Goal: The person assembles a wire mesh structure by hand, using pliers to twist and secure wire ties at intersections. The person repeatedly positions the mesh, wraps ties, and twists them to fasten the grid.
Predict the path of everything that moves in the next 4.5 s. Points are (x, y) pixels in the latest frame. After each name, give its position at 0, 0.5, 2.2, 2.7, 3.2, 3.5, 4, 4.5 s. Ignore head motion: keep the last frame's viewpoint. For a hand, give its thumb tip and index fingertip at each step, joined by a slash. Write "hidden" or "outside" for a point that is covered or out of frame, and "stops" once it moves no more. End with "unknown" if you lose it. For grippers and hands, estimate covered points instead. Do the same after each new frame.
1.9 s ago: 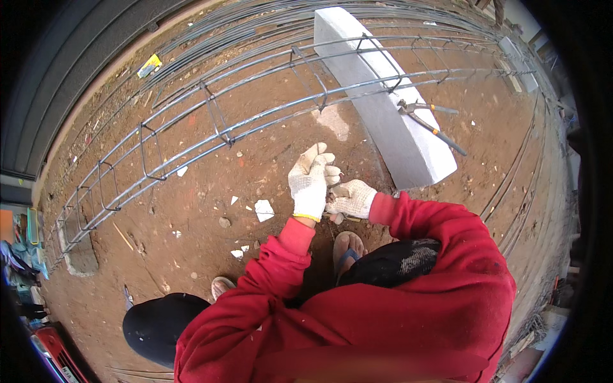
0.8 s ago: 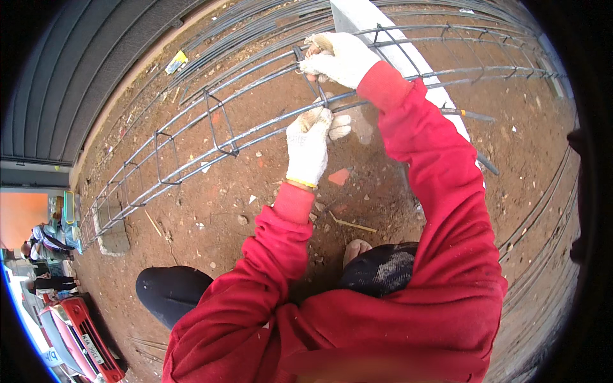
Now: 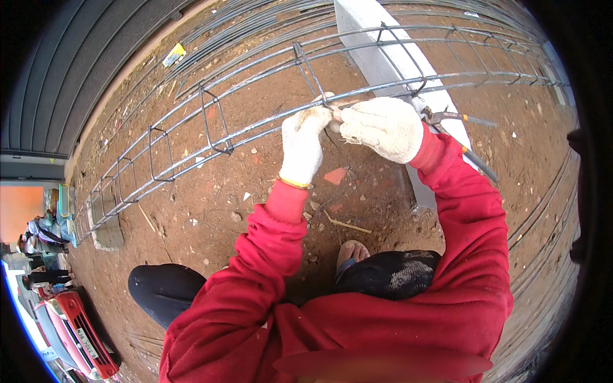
thin tie wire: (333, 123) (341, 112) (330, 96) (324, 117) (320, 88) (319, 96) (307, 92) (328, 101)
left hand: (328, 112)/(332, 101) (332, 109)/(330, 100) (338, 106)/(333, 114) (312, 124)/(320, 107) (320, 63)/(322, 57) (332, 45)/(339, 42) (288, 90)/(294, 81) (321, 106)/(314, 94)
right hand: (355, 136)/(341, 124) (359, 104)/(355, 79) (324, 84)/(325, 77) (324, 86)/(318, 79) (323, 93)/(320, 86) (318, 82)/(314, 76) (309, 79)/(320, 60) (488, 111)/(500, 93)

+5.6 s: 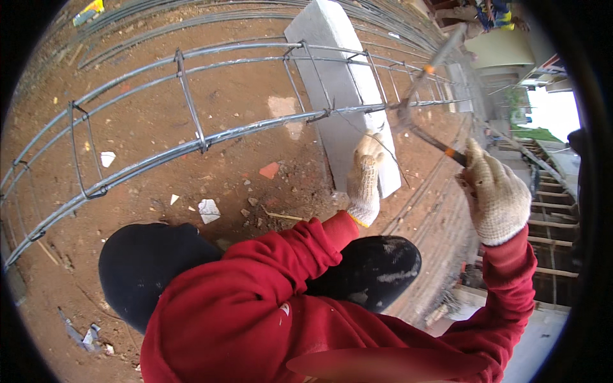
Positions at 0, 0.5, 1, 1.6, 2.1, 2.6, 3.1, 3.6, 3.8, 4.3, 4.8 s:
pliers with orange-banded handles: (421, 110) (358, 96) (350, 97) (363, 102) (357, 74) (371, 75) (353, 82) (338, 84) (326, 82) (358, 63) (352, 104)
thin tie wire: (378, 146) (396, 152) (345, 113) hidden hidden hidden hidden (385, 95) (390, 94) hidden hidden
left hand: (364, 153)/(371, 140) (365, 122)/(376, 102) (364, 98)/(360, 76) (348, 87)/(370, 89) (351, 74)/(366, 74) (368, 72)/(378, 73) (365, 76)/(376, 60) (355, 77)/(360, 71) (356, 68)/(361, 73) (353, 56)/(368, 52) (394, 91)/(395, 71)
right hand: (467, 181)/(472, 145) (419, 159)/(418, 122) (415, 166)/(416, 122) (426, 158)/(415, 123) (425, 51)/(399, 32) (435, 71)/(427, 62) (436, 101)/(438, 99) (426, 91)/(410, 66) (452, 103)/(397, 32) (431, 29)/(412, 21) (442, 166)/(447, 169)

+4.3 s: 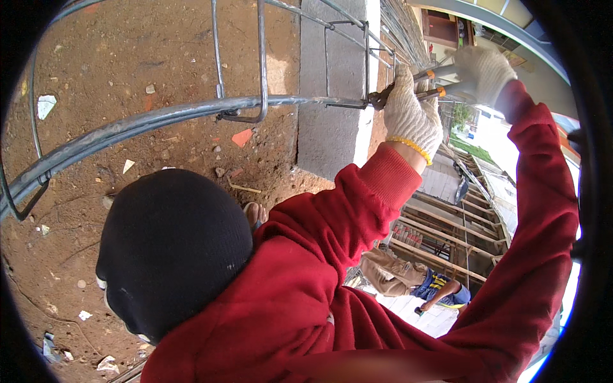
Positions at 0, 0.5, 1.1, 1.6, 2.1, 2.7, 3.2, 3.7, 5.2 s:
pliers with orange-banded handles: (418, 88) (415, 140) (421, 103) (427, 123) (423, 134) (385, 148) (383, 130) (339, 162) (272, 127)
left hand: (398, 66)/(410, 68) (427, 123)/(424, 97) (424, 83)/(428, 85) (424, 93)/(436, 103) (417, 93)/(426, 112) (404, 146)/(393, 141) (400, 130)/(408, 141) (340, 138)/(346, 139) (237, 132)/(236, 122)
right hand: (466, 77)/(455, 62) (447, 204)/(447, 206) (481, 115)/(475, 99) (470, 168)/(480, 130) (458, 197)/(463, 196) (403, 201)/(381, 208) (393, 182)/(417, 153) (343, 195)/(334, 198) (267, 151)/(262, 157)

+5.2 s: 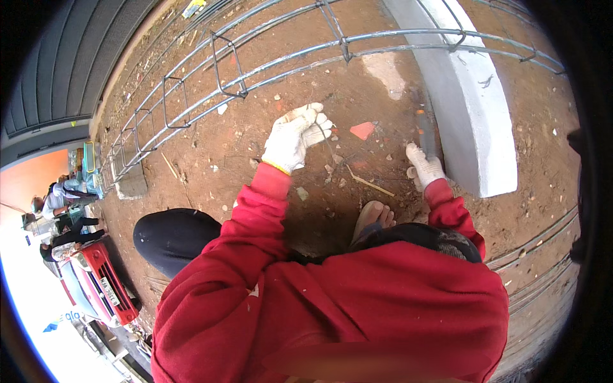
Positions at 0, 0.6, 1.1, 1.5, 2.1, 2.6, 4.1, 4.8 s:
pliers with orange-banded handles: (423, 129) (387, 131) stops
thin tie wire: (331, 151) (362, 185) (374, 163) (259, 142) (257, 90) (239, 69) (252, 91) (255, 79)
left hand: (310, 113)/(319, 108) (370, 156)/(384, 159) (366, 181)/(376, 180) (265, 147)/(259, 134) (258, 100)/(256, 88) (250, 90)/(251, 84) stops
right hand: (405, 150)/(409, 161) (392, 144)/(386, 129) (388, 129)/(385, 123) (297, 114)/(300, 89) (243, 80)/(270, 68) (224, 51)/(229, 41) (279, 104)/(266, 84) (270, 75)/(265, 65)

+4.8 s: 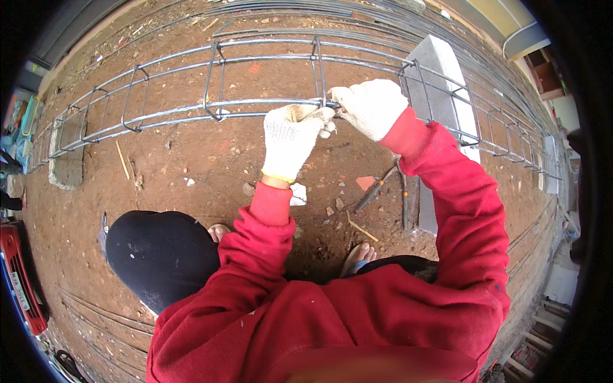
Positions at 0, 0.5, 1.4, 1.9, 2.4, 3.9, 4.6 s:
thin tie wire: (330, 107) (324, 96) (328, 104) (312, 102) (322, 86) hidden hidden
left hand: (328, 113)/(329, 110) (328, 114)/(329, 109) (322, 110)/(324, 106) (292, 107)/(293, 96) (316, 60)/(314, 69) (323, 67)/(320, 72) (383, 243)/(381, 220)
right hand: (342, 111)/(341, 99) (329, 83)/(320, 56) (338, 100)/(318, 83) (335, 105)/(323, 84) (340, 93)/(331, 64) (296, 86)/(295, 86) (400, 205)/(409, 204)

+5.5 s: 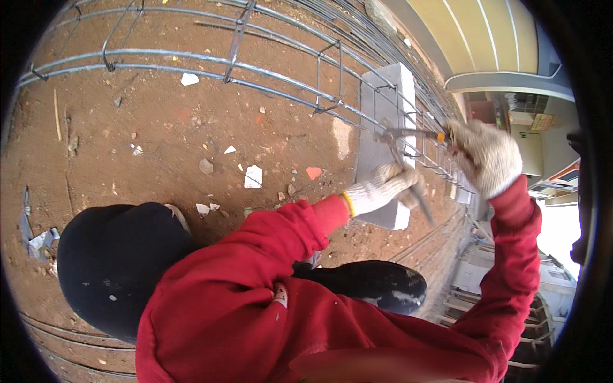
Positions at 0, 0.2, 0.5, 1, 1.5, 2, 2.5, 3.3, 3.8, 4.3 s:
pliers with orange-banded handles: (410, 151) (395, 109) (386, 98) (372, 92) (379, 104) (387, 80) (398, 100) (376, 86) (401, 95) (384, 97)
thin tie wire: (369, 144) (370, 124) (371, 124) (367, 118) (368, 123) (361, 117) hidden hidden (368, 121) hidden
left hand: (411, 176)/(415, 185) (416, 136)/(426, 143) (415, 130)/(425, 136) (410, 120)/(422, 125) (411, 121)/(426, 128) (390, 109)/(395, 106) (393, 96)/(381, 84) (382, 84)/(388, 83) (403, 120)/(391, 111) (383, 74)/(391, 70)
right hand: (458, 154)/(449, 126) (446, 101)/(428, 71) (431, 73)/(403, 49) (415, 70)/(389, 45) (449, 144)/(419, 82) (445, 79)/(404, 71) (461, 131)/(442, 125) (459, 110)/(429, 57) (466, 116)/(456, 119) (458, 145)/(442, 127)

